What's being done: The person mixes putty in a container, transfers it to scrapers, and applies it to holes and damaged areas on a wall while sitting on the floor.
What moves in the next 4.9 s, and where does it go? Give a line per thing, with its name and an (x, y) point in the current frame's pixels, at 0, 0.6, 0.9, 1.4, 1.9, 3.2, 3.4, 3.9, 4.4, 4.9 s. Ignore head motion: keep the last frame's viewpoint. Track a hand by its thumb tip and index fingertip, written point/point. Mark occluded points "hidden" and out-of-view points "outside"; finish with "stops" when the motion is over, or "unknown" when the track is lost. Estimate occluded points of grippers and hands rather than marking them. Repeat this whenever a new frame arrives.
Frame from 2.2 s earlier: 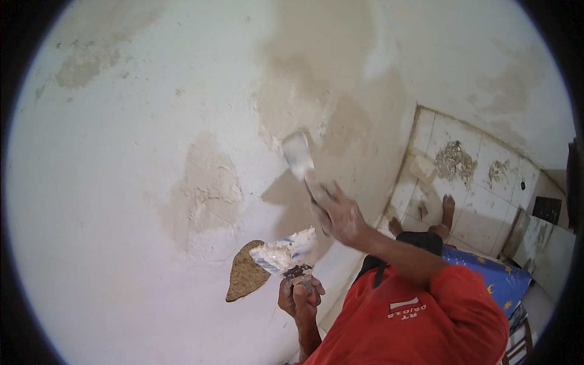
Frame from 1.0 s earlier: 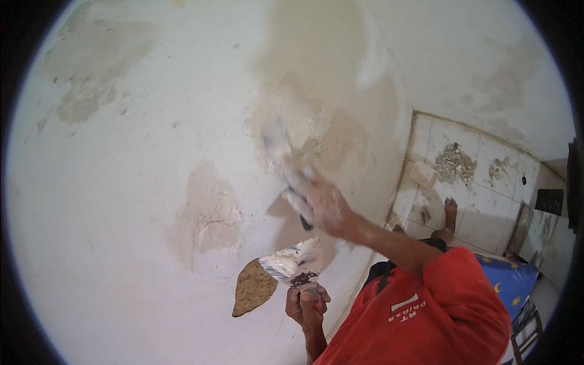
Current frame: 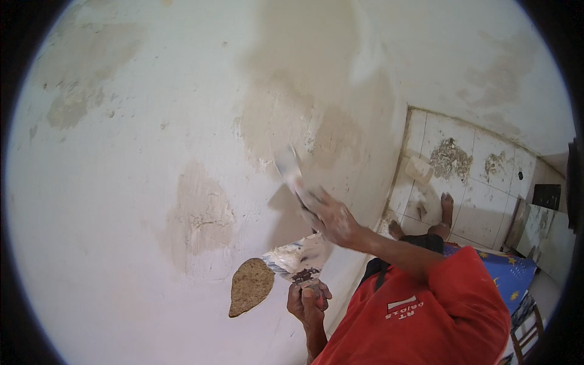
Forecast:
narrow pink-stained putty scraper: (294, 179) (310, 196) (296, 167) (397, 194) (390, 203) (385, 204) (392, 201) (344, 160) (316, 152) (322, 200)
wide putty scraper with dark handle: (301, 267) (304, 268) (305, 267) (322, 228) (328, 222) (346, 197) (334, 207) (307, 254) (310, 264) (303, 277)
left hand: (306, 287)/(313, 284) (305, 287)/(312, 283) (306, 287)/(314, 284) (324, 254)/(329, 248) (331, 250)/(333, 245) (344, 228)/(340, 206) (338, 236)/(335, 228) (317, 274)/(317, 264) (316, 284)/(315, 274) (312, 295)/(313, 289)
right hand: (306, 212)/(301, 181) (316, 221)/(310, 198) (305, 202)/(299, 175) (408, 205)/(397, 196) (406, 221)/(396, 207) (400, 210)/(390, 208) (409, 204)/(398, 212) (348, 178)/(346, 174) (321, 179)/(319, 157) (320, 216)/(321, 188)

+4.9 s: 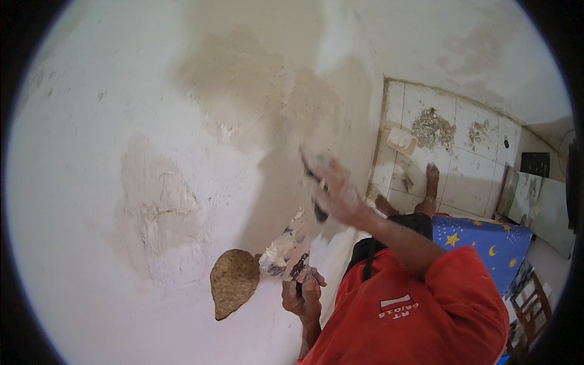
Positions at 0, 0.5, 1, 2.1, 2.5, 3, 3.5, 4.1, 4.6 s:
narrow pink-stained putty scraper: (306, 162) (285, 139) (300, 101) (393, 167) (416, 146) (326, 75) (296, 127) (349, 208) (387, 184)
wide putty scraper with dark handle: (294, 258) (296, 256) (295, 258) (341, 181) (340, 196) (334, 236) (326, 261) (314, 255) (347, 234)
left hand: (306, 278)/(307, 272) (308, 279)/(305, 265) (307, 280)/(304, 267) (346, 219)/(342, 204) (342, 233)/(338, 213) (340, 261)/(333, 247) (326, 284)/(322, 270) (318, 280)/(320, 268) (327, 259)/(336, 245)
right hand: (305, 182)/(302, 148) (293, 170)/(287, 137) (305, 138)/(303, 107) (416, 167)/(414, 177) (430, 144)/(431, 159) (343, 91)/(338, 88) (295, 149)/(295, 133) (349, 215)/(344, 200) (407, 192)/(391, 187)

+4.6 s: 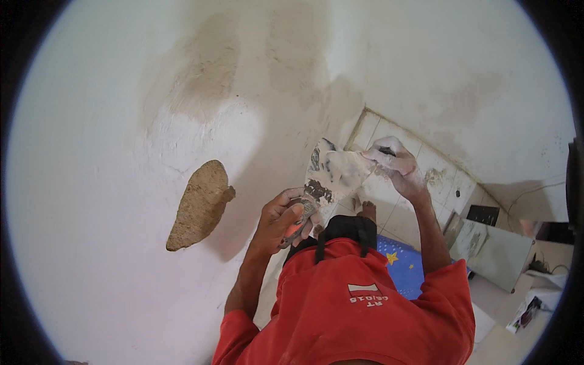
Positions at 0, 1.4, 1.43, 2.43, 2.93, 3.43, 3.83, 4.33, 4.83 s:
narrow pink-stained putty scraper: (363, 153) (337, 121) (337, 121) (285, 203) (261, 218) (264, 216) (268, 215) stops
wide putty scraper with dark handle: (323, 185) (358, 152) (358, 153) (322, 80) (285, 140) (305, 94) (295, 142) (297, 102) (333, 78)
left hand: (301, 203)/(308, 197) (347, 173)/(349, 165) (347, 172)/(348, 164) (292, 233)/(293, 227) (273, 242)/(274, 236) (275, 243)/(276, 240) stops
right hand: (377, 165)/(367, 154) (352, 182)/(354, 167) (354, 181)/(354, 167) (325, 98)/(324, 96) (283, 168)/(290, 138) (298, 121)/(307, 100) (294, 167)/(300, 144) (293, 125)/(297, 113) (324, 96)/(328, 92)

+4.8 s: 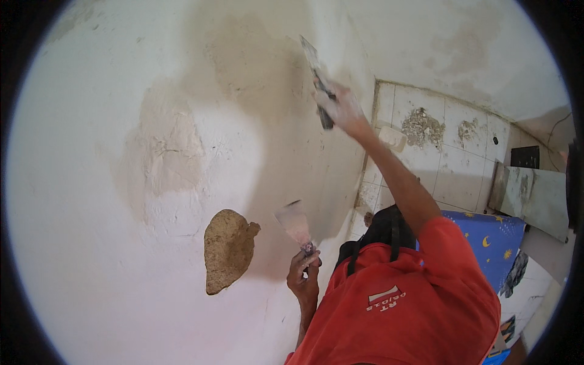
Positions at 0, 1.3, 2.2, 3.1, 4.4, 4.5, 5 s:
narrow pink-stained putty scraper: (301, 235) (309, 223) (305, 226) (329, 189) (341, 170) stops
wide putty scraper with dark handle: (317, 73) (313, 161) (320, 156) (380, 137) (386, 108) (377, 121) (388, 146)
left hand: (316, 259)/(315, 253) (321, 252)/(322, 246) (317, 254)/(314, 248) (319, 219)/(325, 206) (333, 205)/(338, 191) (331, 201)/(336, 188) (315, 202)/(317, 184)
right hand: (315, 96)/(319, 89) (321, 178)/(321, 154) (324, 172)/(323, 153) (390, 156)/(386, 148) (399, 120)/(388, 107) (394, 127)/(382, 116) (410, 151)/(416, 160)

